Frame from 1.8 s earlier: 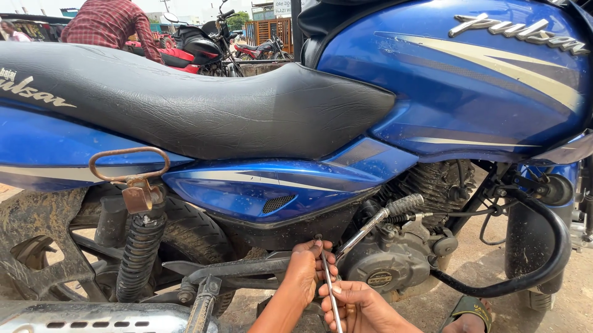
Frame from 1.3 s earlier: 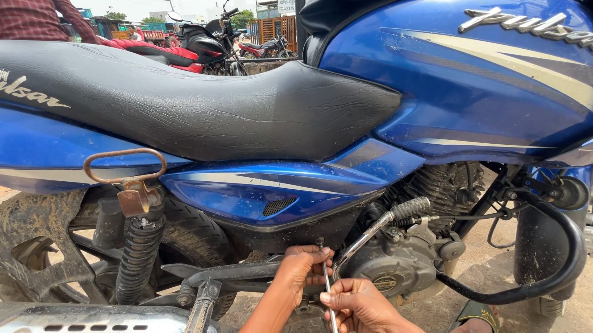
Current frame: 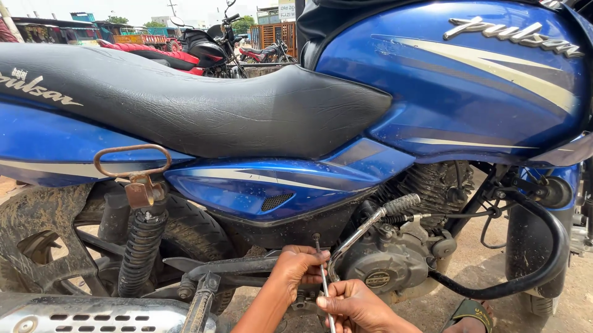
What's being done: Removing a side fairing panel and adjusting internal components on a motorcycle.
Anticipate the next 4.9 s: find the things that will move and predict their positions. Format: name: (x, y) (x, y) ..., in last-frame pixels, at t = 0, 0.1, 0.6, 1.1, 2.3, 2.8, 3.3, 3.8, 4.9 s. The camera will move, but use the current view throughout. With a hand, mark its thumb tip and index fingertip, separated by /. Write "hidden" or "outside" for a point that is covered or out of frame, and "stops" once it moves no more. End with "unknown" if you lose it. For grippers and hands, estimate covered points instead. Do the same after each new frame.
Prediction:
metal-shaft screwdriver: (327, 293) (327, 292) (322, 293) (321, 294) (316, 295) (321, 298) (328, 300) (334, 318) hidden
left hand: (327, 253)/(325, 259) (326, 255)/(326, 259) (317, 251)/(323, 254) (315, 255)/(323, 251) (306, 257)/(315, 237) (311, 250)/(308, 240) (308, 251)/(310, 244) (305, 254)/(312, 240) (314, 255)/(312, 246)
right hand: (321, 299)/(330, 306) (323, 296)/(328, 307) (326, 306)/(323, 308) (329, 307)/(313, 304) (321, 313)/(315, 317) (329, 328)/(334, 332) (341, 331)/outside outside (305, 317)/(300, 318)

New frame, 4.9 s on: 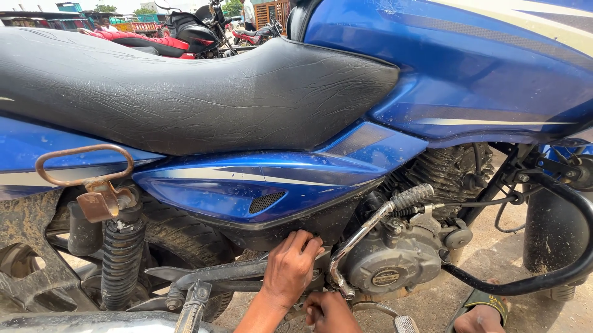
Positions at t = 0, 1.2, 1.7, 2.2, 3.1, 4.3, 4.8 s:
blue and black side fairing panel: (279, 192) (279, 192) (267, 191) (269, 195) (273, 191) (272, 195) (277, 194)
chrome kick-start lever: (372, 221) (372, 221) (372, 221) (372, 221) (372, 221) (372, 221) (341, 270)
left hand: (320, 251)/(318, 241) (319, 313)/(316, 312) unknown
right hand: (311, 313)/(307, 314) (404, 149)/(424, 140) (400, 146)/(398, 142) (409, 131)/(401, 137) (410, 129)/(406, 130) (403, 123)/(405, 131) (355, 215)/(389, 180)

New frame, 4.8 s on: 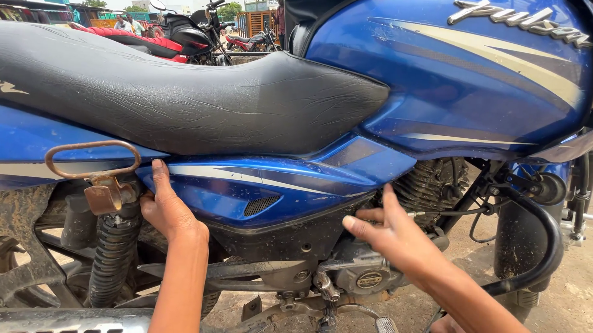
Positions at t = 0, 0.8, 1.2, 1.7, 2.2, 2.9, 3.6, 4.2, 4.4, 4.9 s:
chrome kick-start lever: (338, 267) (355, 288) (355, 288) (355, 288) (358, 290) (294, 292) (306, 304) stops
left hand: (158, 162)/(164, 168) (145, 168)/(164, 170) (141, 169)/(165, 171) (146, 173)/(180, 185) (145, 183)/(173, 182) (147, 184)/(179, 185) (148, 189)/(169, 181) (136, 181)/(156, 175) (133, 181)/(150, 175) (136, 178)/(155, 176)
right hand: (351, 218)/(382, 187) (408, 148)/(404, 145) (411, 155)/(410, 159) (404, 174)/(400, 177) (319, 270)/(320, 247) (264, 316)/(292, 286) (393, 172)/(376, 172) (394, 168)/(375, 167) (390, 163)/(370, 161) (390, 167)/(371, 166)

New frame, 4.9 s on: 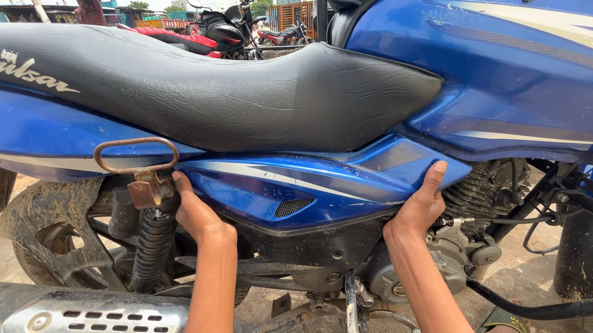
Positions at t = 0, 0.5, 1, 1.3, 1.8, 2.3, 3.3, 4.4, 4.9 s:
blue and black side fairing panel: (309, 199) (306, 198) (320, 200) (320, 197) (316, 201) (319, 208) (502, 310) outside outside
left hand: (175, 174)/(192, 172) (175, 183)/(207, 181) (190, 178)/(226, 191) (186, 173)/(215, 174) (186, 178)/(207, 173) (186, 178)/(206, 175) (393, 247)/(382, 236) unknown
right hand: (443, 168)/(417, 166) (440, 162)/(413, 161) (456, 163)/(430, 164) (452, 162)/(432, 165) (421, 177)/(416, 176) (425, 186)/(415, 187) outside outside outside

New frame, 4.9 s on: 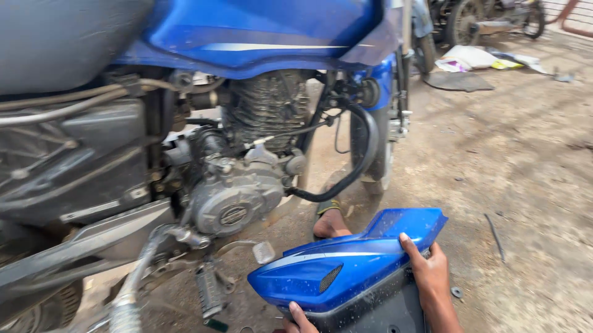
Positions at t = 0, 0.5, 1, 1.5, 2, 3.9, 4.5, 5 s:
blue and black side fairing panel: (352, 277) (330, 268) (368, 306) (372, 307) hidden hidden hidden hidden
left hand: (292, 303)/(293, 308) (290, 280)/(266, 278) outside/(314, 321) unknown
right hand: (403, 237)/(409, 238) (392, 244)/(389, 245) (423, 295)/(423, 302) (420, 300)/(425, 310) (404, 319)/(411, 319) unknown

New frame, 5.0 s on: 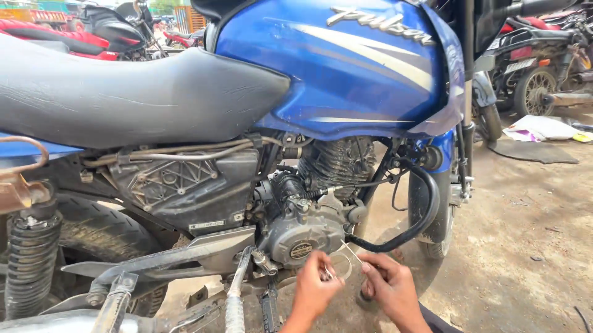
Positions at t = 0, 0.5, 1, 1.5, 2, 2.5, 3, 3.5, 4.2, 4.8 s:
metal-shaft screwdriver: (359, 259) (341, 261) (349, 274) (340, 284) (338, 287) (336, 291) (341, 287) (352, 276) (349, 273) (338, 285)
metal ring hose clamp: (337, 266) (299, 235) (303, 243) (306, 246) (306, 247) (309, 248) (313, 250) (305, 239) (304, 239) (320, 248)
left hand: (340, 282)/(328, 266) (310, 254)/(302, 224) (304, 235)/(311, 225) (306, 235)/(317, 229) (308, 236)/(318, 231) (315, 243)/(321, 234) (330, 252)/(324, 237) (325, 254)/(315, 225) (323, 246)/(313, 222) (297, 217)/(328, 231)
right hand: (362, 270)/(358, 261) (353, 263)/(344, 258) (361, 281)/(350, 272) (355, 289)/(342, 281) (354, 284)/(336, 286) (347, 295)/(333, 298) (350, 300)/(349, 284) (367, 276)/(357, 296) (364, 276)/(355, 268) (359, 289)/(345, 294)

